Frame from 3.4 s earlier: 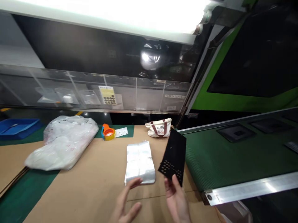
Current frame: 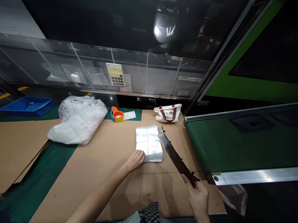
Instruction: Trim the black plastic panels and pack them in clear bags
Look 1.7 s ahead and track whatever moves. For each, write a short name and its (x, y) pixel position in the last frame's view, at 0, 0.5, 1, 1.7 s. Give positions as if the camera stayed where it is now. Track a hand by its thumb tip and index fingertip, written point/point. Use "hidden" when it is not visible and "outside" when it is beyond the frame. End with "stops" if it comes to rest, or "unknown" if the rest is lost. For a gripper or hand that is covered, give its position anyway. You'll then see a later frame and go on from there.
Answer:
black slotted plastic panel: (177, 157) (175, 158) (163, 169) (156, 168)
left hand: (142, 156)/(145, 154) (141, 155)/(142, 157) (143, 152)/(140, 152) (143, 149)/(141, 151)
right hand: (183, 177)/(183, 175) (181, 178)/(182, 176) (172, 184)/(172, 182) (165, 182)/(164, 183)

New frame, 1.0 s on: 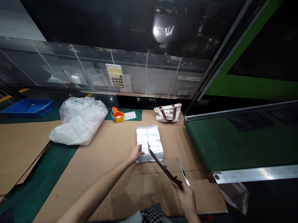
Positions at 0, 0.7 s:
black slotted plastic panel: (164, 168) (157, 167)
right hand: (173, 183)/(173, 181) (166, 181)/(165, 182)

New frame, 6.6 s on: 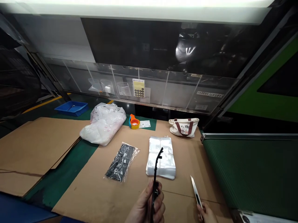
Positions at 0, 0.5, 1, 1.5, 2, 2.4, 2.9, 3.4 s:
black slotted plastic panel: (155, 185) (156, 196) (156, 198) (155, 198) (155, 199) (145, 192) (150, 181) (167, 187)
silver utility knife: (191, 187) (186, 191) (189, 178) (188, 198) (191, 185) (193, 175) (192, 199) hidden
left hand: (150, 181)/(159, 190) (153, 190)/(157, 203) (158, 201)/(156, 205) (157, 198)/(158, 207) (155, 195)/(158, 207) (135, 174)/(135, 169) (146, 184)/(143, 172) (149, 196)/(151, 184)

